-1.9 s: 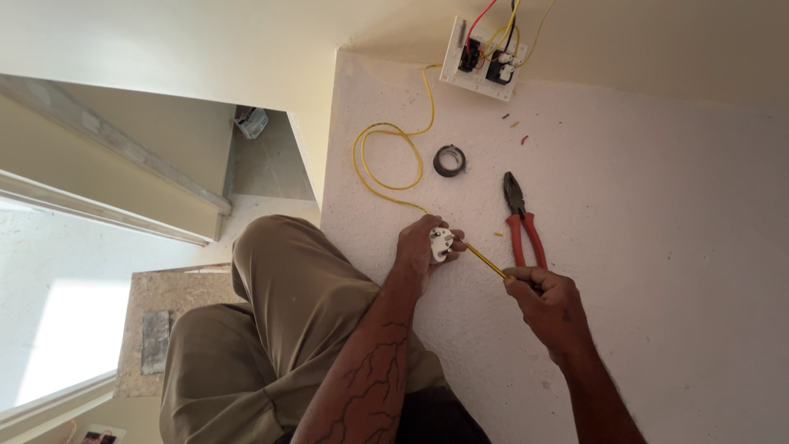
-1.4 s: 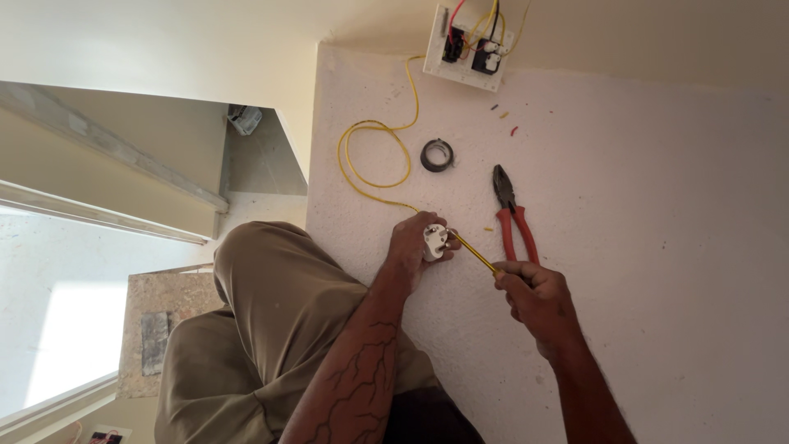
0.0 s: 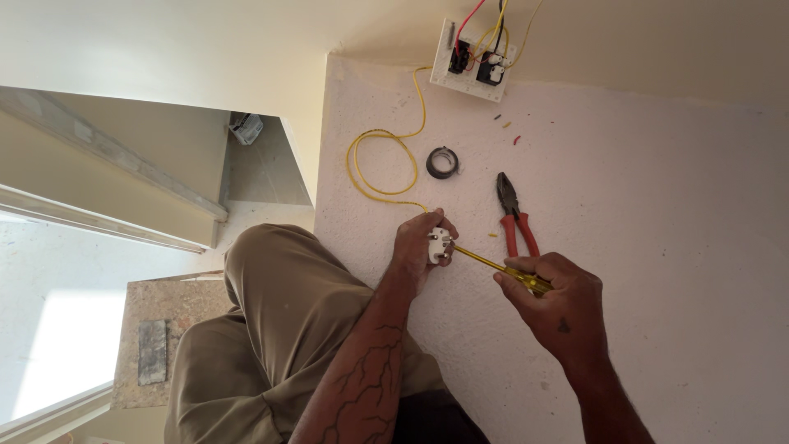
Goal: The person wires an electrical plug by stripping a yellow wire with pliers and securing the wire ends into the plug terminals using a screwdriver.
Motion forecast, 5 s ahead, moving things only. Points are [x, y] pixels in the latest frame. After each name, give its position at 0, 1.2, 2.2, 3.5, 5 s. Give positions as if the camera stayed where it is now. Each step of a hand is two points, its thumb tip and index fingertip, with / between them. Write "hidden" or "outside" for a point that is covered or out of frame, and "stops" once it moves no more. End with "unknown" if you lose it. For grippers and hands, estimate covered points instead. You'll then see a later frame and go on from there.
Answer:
yellow screwdriver: [501, 268] [483, 269] [484, 260] [472, 257] [468, 259]
right hand: [500, 278]/[510, 262] [478, 278]/[493, 264] [479, 266]/[499, 267] [473, 266]/[497, 262] [472, 263]/[497, 284]

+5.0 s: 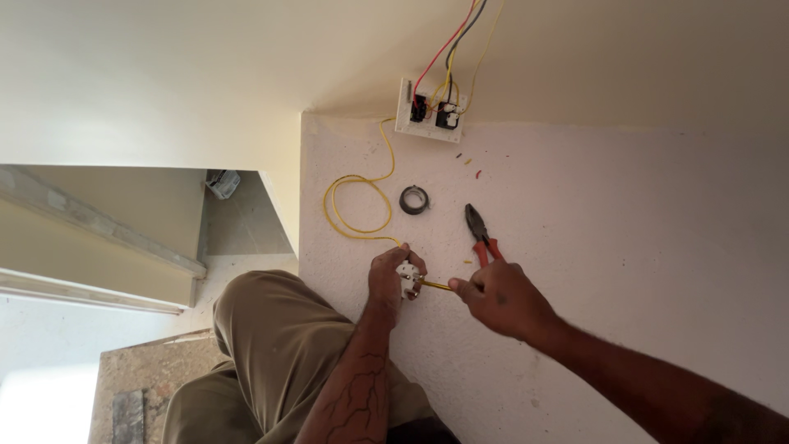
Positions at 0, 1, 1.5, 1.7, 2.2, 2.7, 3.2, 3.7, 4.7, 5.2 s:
white electrical plug: [409, 279] [408, 280] [408, 279] [410, 280] [404, 280] [403, 285] [406, 285] [397, 282] [385, 272] [387, 266]
yellow screwdriver: [450, 289] [455, 294] [453, 290] [447, 295] [442, 293] [445, 300] [441, 300] [430, 301] [442, 258] [420, 255]
looped yellow wire: [359, 203] [358, 204] [359, 203] [360, 204] [358, 204] [358, 205] [358, 205] [353, 205] [342, 204] [338, 203]
left hand: [403, 239]/[420, 265] [401, 240]/[418, 265] [399, 238]/[420, 261] [403, 241]/[421, 264] [399, 244]/[414, 270] [398, 247]/[414, 274] [398, 248]/[414, 271] [389, 245]/[405, 265] [369, 241]/[390, 254] [361, 240]/[389, 240]
right hand: [454, 292]/[480, 310] [452, 303]/[471, 298] [450, 299]/[469, 294] [449, 312]/[460, 295] [443, 289]/[465, 309] [445, 311]/[469, 309] [459, 313]/[461, 303] [451, 320]/[451, 305] [430, 274]/[436, 267] [411, 265]/[420, 268]

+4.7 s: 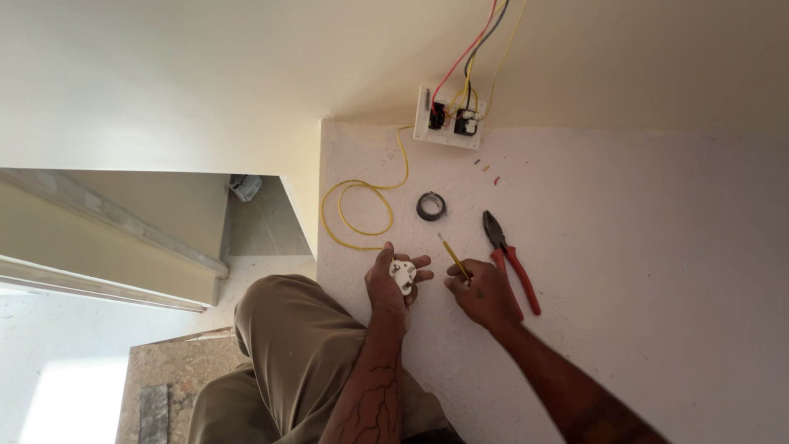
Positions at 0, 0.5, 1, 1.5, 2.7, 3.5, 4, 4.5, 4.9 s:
white electrical plug: [402, 276] [404, 271] [417, 261] [415, 258] [419, 260] [422, 262] [427, 266] stops
yellow screwdriver: [459, 264] [437, 260] [453, 261] [441, 264] [484, 283] [463, 287] [461, 276] [460, 283] [468, 281]
left hand: [386, 245]/[406, 259] [378, 245]/[406, 245] [389, 245]/[416, 235] [387, 244]/[415, 234] [391, 238]/[417, 231] [395, 244]/[421, 238] [404, 243]/[430, 240] stops
right hand: [447, 280]/[453, 272] [428, 270]/[437, 274] [428, 269]/[424, 266] [420, 268]/[414, 267] [481, 294]/[493, 275] [465, 300]/[465, 281] [464, 285]/[469, 274] [455, 284]/[484, 297] [464, 293]/[484, 281]

